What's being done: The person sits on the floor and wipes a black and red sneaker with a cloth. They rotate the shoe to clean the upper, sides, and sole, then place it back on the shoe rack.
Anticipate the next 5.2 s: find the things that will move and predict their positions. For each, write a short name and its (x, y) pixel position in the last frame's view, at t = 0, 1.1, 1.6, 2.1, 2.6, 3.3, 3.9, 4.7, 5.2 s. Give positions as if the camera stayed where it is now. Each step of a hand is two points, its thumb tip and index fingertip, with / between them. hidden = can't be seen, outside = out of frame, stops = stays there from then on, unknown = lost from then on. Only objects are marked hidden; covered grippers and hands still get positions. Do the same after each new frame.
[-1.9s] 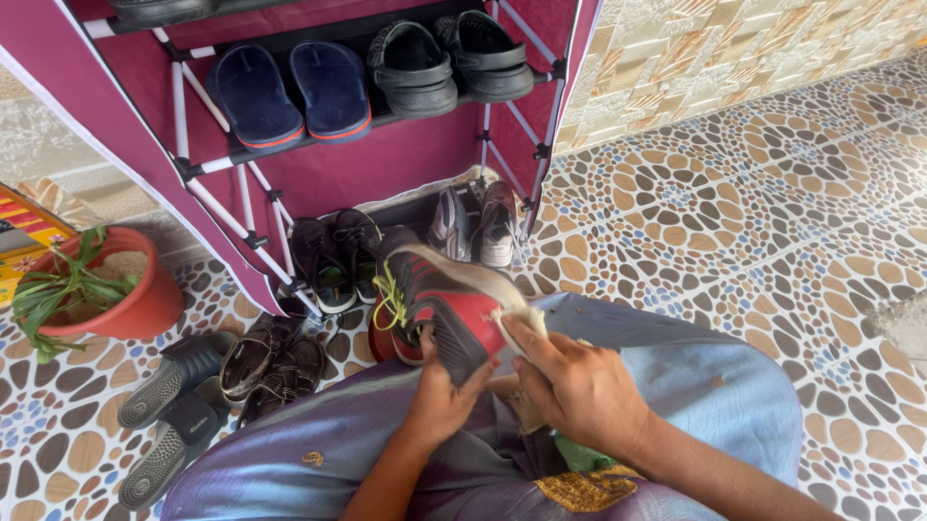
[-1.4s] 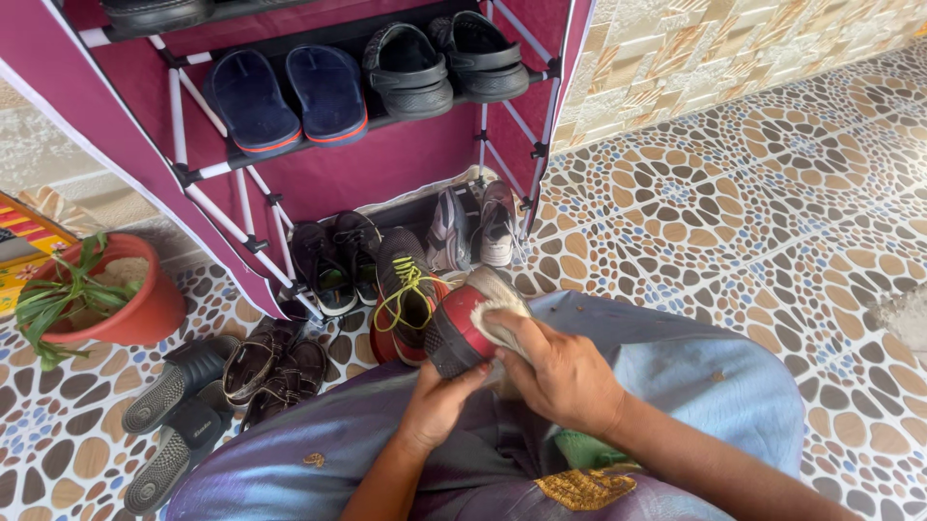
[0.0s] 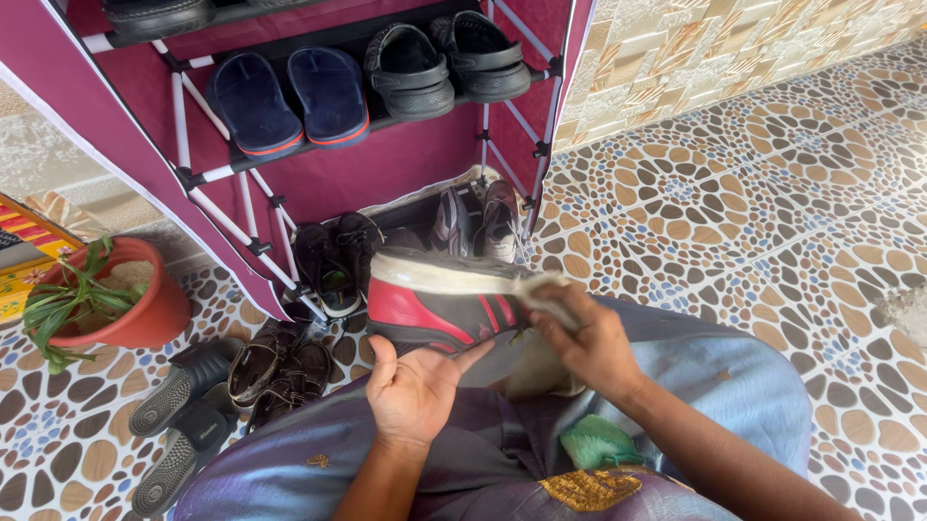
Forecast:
black and red sneaker with yellow laces: (446, 300) (524, 314) (475, 296) (480, 279) (448, 274) (460, 291) (463, 301) (478, 294) (505, 309)
off-white cleaning cloth: (539, 336) (550, 348) (589, 317) (509, 290) (507, 388) (533, 355) (548, 320) (510, 313) (550, 298)
left hand: (368, 336)/(428, 293) (512, 394)/(479, 318) (461, 343)/(445, 309) (497, 358)/(454, 305) (460, 336)/(425, 296) (463, 357)/(455, 304) (444, 361)/(471, 322) (472, 385)/(467, 323) (495, 402)/(485, 338)
right hand: (533, 331)/(532, 300) (568, 326)/(545, 331) (603, 280)/(604, 250) (509, 319)/(504, 296) (507, 396)/(495, 377) (533, 369)/(512, 343) (530, 350)/(528, 299) (514, 336)/(500, 310) (531, 314)/(546, 281)

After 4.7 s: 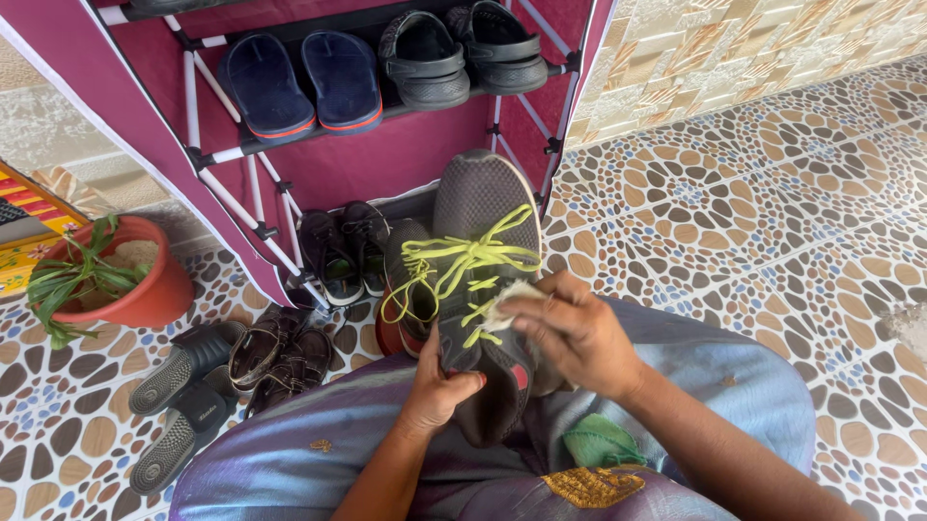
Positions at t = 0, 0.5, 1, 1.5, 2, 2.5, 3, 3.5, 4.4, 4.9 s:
black and red sneaker with yellow laces: (485, 287) (511, 303) (518, 308) (516, 299) (510, 304) (499, 286) (493, 282) (497, 288) (516, 294) (509, 288)
off-white cleaning cloth: (519, 307) (560, 293) (605, 306) (597, 277) (562, 282) (513, 319) (525, 329) (537, 320) (574, 348) (618, 334)
left hand: (477, 377)/(473, 316) (498, 395)/(490, 331) (500, 397)/(480, 314) (499, 384)/(468, 298) (490, 378)/(459, 298) (485, 362)/(449, 292) (478, 349)/(450, 297) (480, 351)/(452, 310) (474, 358)/(486, 329) (470, 357)/(479, 320)
right hand: (522, 329)/(509, 303) (541, 308)/(557, 276) (611, 259)/(620, 235) (593, 269)/(604, 226) (568, 299)/(576, 242) (545, 332)/(534, 279) (538, 335)/(533, 283) (539, 332)/(527, 288) (489, 373)/(473, 345) (528, 331)/(513, 298)

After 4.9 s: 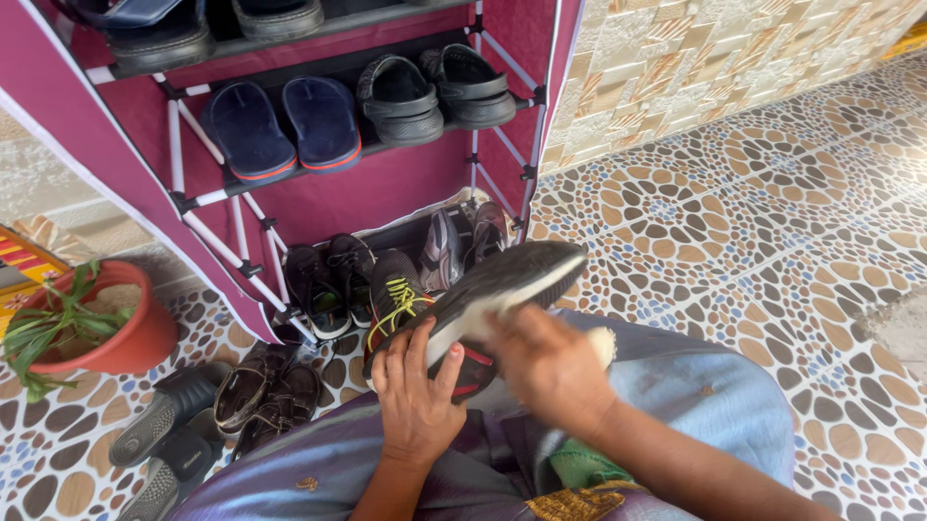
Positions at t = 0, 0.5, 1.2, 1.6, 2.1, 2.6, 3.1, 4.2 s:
black and red sneaker with yellow laces: (485, 307) (495, 339) (488, 334) (491, 330) (491, 334) (492, 342) (474, 329) (472, 328)
off-white cleaning cloth: (591, 344) (560, 324) (506, 316) (537, 282) (528, 295) (536, 300) (543, 316) (544, 322)
left hand: (454, 377)/(457, 341) (476, 396)/(455, 335) (472, 395)/(460, 341) (469, 399)/(457, 338) (472, 408)/(449, 340) (468, 415)/(450, 344) (450, 413)/(437, 338) (455, 410)/(435, 339)
right hand: (505, 348)/(488, 316) (572, 274)/(571, 246) (523, 339)/(502, 296) (546, 307)/(532, 269) (547, 313)/(543, 266) (552, 310)/(539, 276) (559, 315)/(546, 279) (553, 314)/(541, 272)

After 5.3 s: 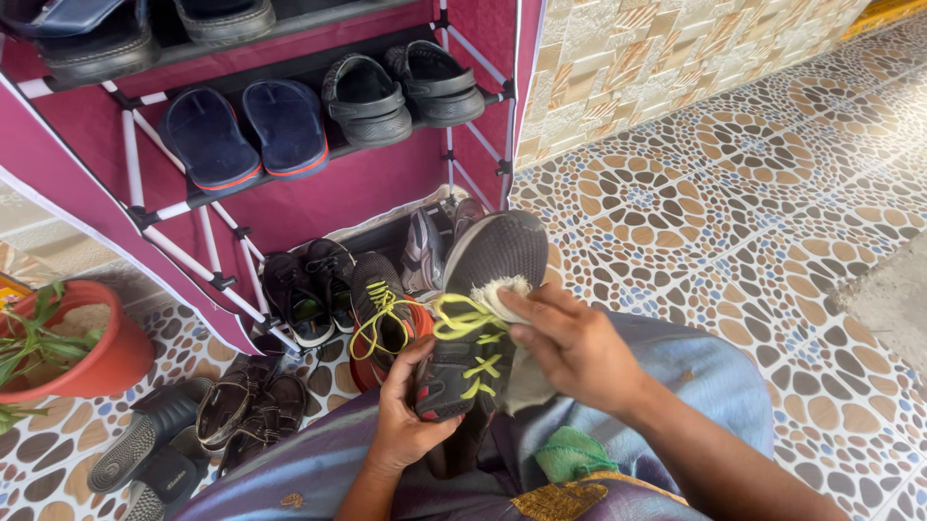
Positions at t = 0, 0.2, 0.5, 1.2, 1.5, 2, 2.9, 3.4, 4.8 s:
off-white cleaning cloth: (516, 326) (549, 298) (530, 319) (490, 310) (549, 285) (551, 284) (551, 299) (573, 272) (574, 284)
right hand: (522, 318)/(504, 282) (550, 287)/(545, 246) (537, 308)/(526, 266) (517, 328)/(500, 285) (559, 281)/(556, 242) (559, 279)/(549, 236) (556, 281)/(548, 245) (575, 260)/(570, 223) (579, 258)/(601, 212)

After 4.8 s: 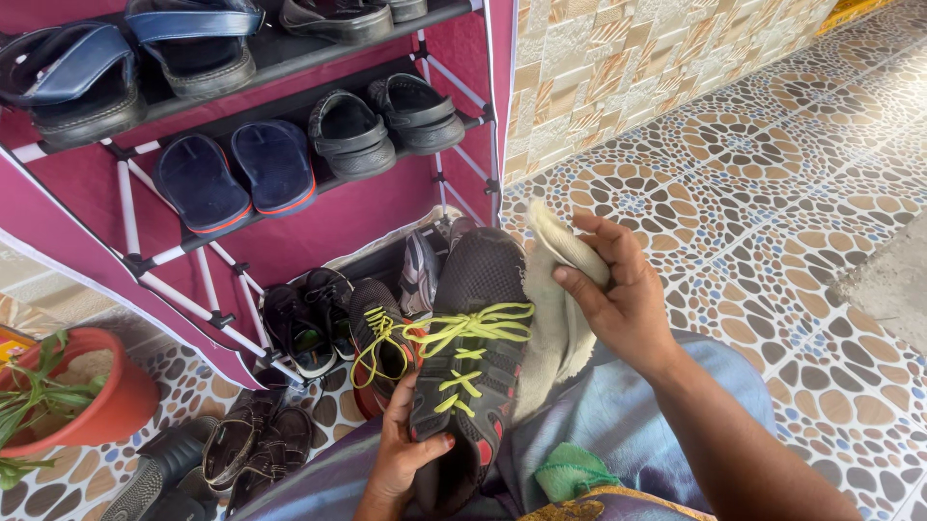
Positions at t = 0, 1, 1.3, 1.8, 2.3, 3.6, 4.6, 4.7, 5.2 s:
black and red sneaker with yellow laces: (468, 362) (432, 347) (444, 344) (448, 337) (451, 342) (451, 338) (474, 350) (478, 349) (469, 348)
off-white cleaning cloth: (558, 297) (496, 344) (483, 348) (447, 366) (487, 332) (485, 349) (534, 283) (548, 274) (514, 318)
left hand: (448, 442)/(434, 371) (408, 421)/(423, 368) (427, 426)/(416, 358) (439, 427)/(417, 361) (444, 425)/(419, 362) (444, 415)/(419, 356) (458, 427)/(439, 361) stops
right hand: (560, 270)/(577, 224) (522, 337)/(491, 310) (516, 358)/(484, 326) (502, 370)/(462, 336) (500, 338)/(476, 299) (512, 334)/(471, 318) (546, 261)/(526, 222) (558, 241)/(551, 206) (532, 298)/(493, 279)

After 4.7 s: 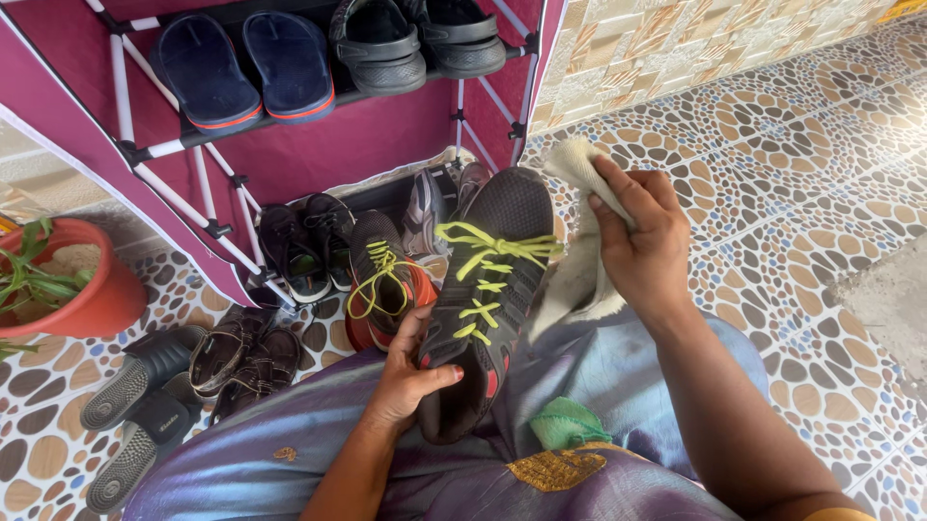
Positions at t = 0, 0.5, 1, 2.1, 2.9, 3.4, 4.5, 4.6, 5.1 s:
black and red sneaker with yellow laces: (488, 301) (478, 298) (477, 299) (485, 294) (473, 289) (465, 294) (439, 289) (444, 291) (425, 280)
off-white cleaning cloth: (582, 232) (535, 273) (519, 285) (500, 276) (514, 293) (539, 287) (560, 276) (558, 272) (516, 294)
left hand: (457, 371)/(448, 307) (456, 367)/(443, 304) (456, 365)/(440, 303) (471, 366)/(449, 303) (459, 362)/(438, 302) (425, 358)/(442, 297) (373, 335)/(410, 312) (375, 334)/(412, 312) (367, 329)/(403, 302)
right hand: (599, 198)/(600, 158) (556, 256)/(520, 229) (527, 269)/(507, 247) (526, 294)/(487, 271) (522, 298)/(479, 278) (543, 271)/(510, 237) (557, 255)/(555, 218) (548, 257)/(546, 227) (510, 301)/(499, 260)

